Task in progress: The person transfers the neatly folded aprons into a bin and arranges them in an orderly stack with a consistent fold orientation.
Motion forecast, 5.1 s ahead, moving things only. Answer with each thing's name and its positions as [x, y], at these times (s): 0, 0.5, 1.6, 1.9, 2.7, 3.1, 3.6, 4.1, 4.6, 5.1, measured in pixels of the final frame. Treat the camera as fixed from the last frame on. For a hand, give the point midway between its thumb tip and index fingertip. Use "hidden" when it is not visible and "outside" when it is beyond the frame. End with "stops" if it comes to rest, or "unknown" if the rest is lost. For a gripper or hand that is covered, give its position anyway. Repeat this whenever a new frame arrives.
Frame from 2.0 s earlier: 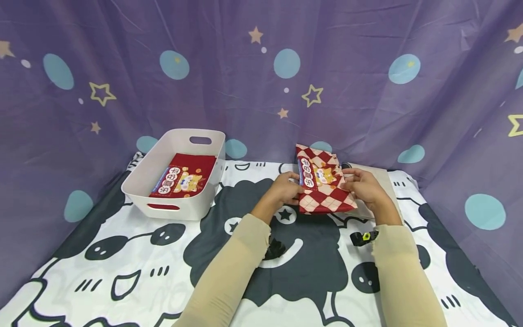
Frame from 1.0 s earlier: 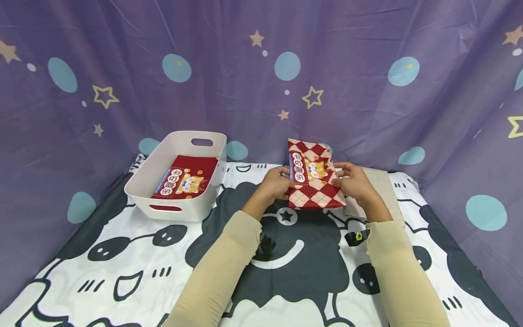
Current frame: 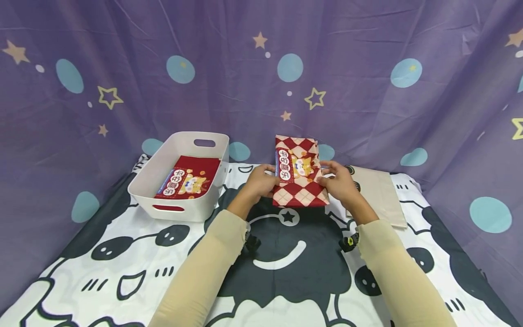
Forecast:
folded red checkered apron: [299, 171] [295, 165] [278, 153] [272, 152] [253, 151] [245, 150] [235, 151] [226, 151] [216, 150] [211, 148]
left hand: [273, 177] [269, 171] [251, 160] [244, 159] [225, 158] [216, 158] [207, 158] [198, 159] [189, 158] [183, 155]
right hand: [312, 171] [309, 164] [293, 152] [286, 151] [267, 150] [259, 150] [250, 150] [241, 150] [233, 152] [228, 151]

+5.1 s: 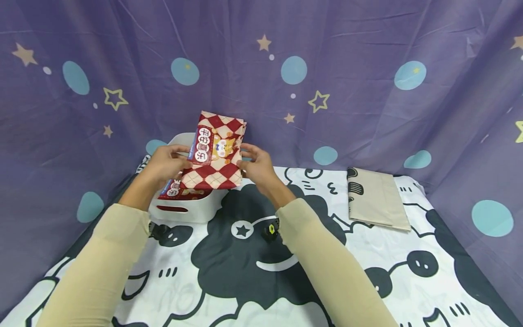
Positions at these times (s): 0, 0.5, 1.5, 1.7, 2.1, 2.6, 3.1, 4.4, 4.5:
folded red checkered apron: [215, 150] [206, 153] [194, 158] [191, 157] [195, 175] stops
left hand: [187, 157] [177, 159] [166, 163] [163, 161] [164, 162] [174, 163] [190, 162] [241, 164] [244, 166]
right hand: [232, 153] [221, 157] [210, 162] [210, 161] [215, 161] [230, 159] [251, 157] [326, 167] [331, 168]

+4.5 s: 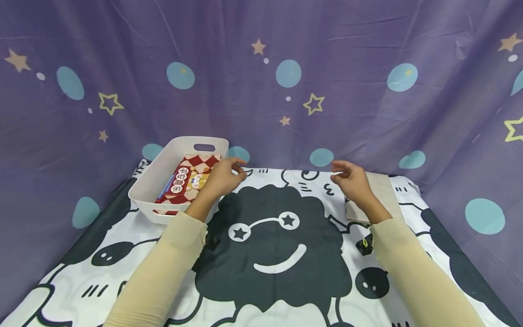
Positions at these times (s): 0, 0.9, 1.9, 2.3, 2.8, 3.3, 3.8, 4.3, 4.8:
folded beige apron with utensil print: [377, 197] [377, 197] [377, 197] [377, 197] [372, 197] [372, 197] [373, 196] [371, 192] [365, 187]
left hand: [240, 169] [269, 180] [320, 200] [334, 204] [340, 205] [346, 207] [343, 206] [341, 204] [335, 197]
right hand: [327, 170] [365, 183] [391, 201] [393, 204] [388, 207] [387, 207] [386, 205] [384, 202] [378, 195]

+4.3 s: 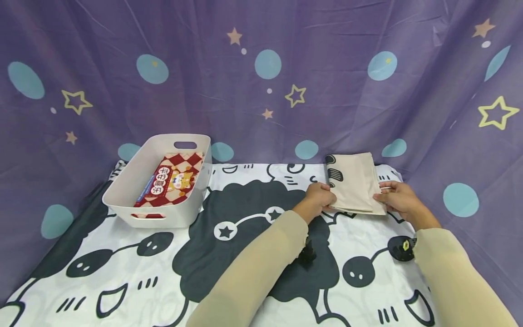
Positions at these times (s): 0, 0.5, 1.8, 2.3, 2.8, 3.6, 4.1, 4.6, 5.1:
folded beige apron with utensil print: [355, 183] [348, 178] [316, 173] [305, 174] [295, 174] [282, 174] [277, 171] [272, 160] [262, 153]
left hand: [326, 197] [320, 190] [288, 189] [277, 190] [268, 191] [254, 189] [247, 189] [241, 178] [230, 171]
right hand: [368, 192] [362, 186] [331, 181] [321, 182] [312, 183] [300, 181] [294, 180] [291, 169] [282, 162]

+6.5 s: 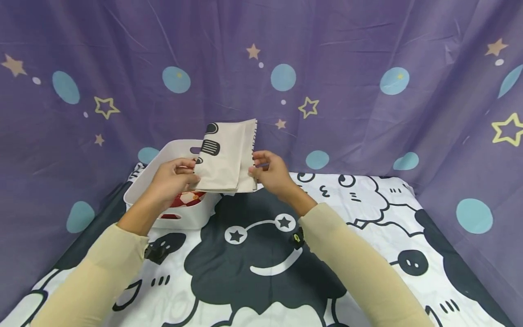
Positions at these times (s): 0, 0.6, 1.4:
folded beige apron with utensil print: [226, 156] [205, 160] [187, 167]
left hand: [194, 172] [173, 176] [154, 179]
right hand: [244, 163] [221, 167] [202, 174]

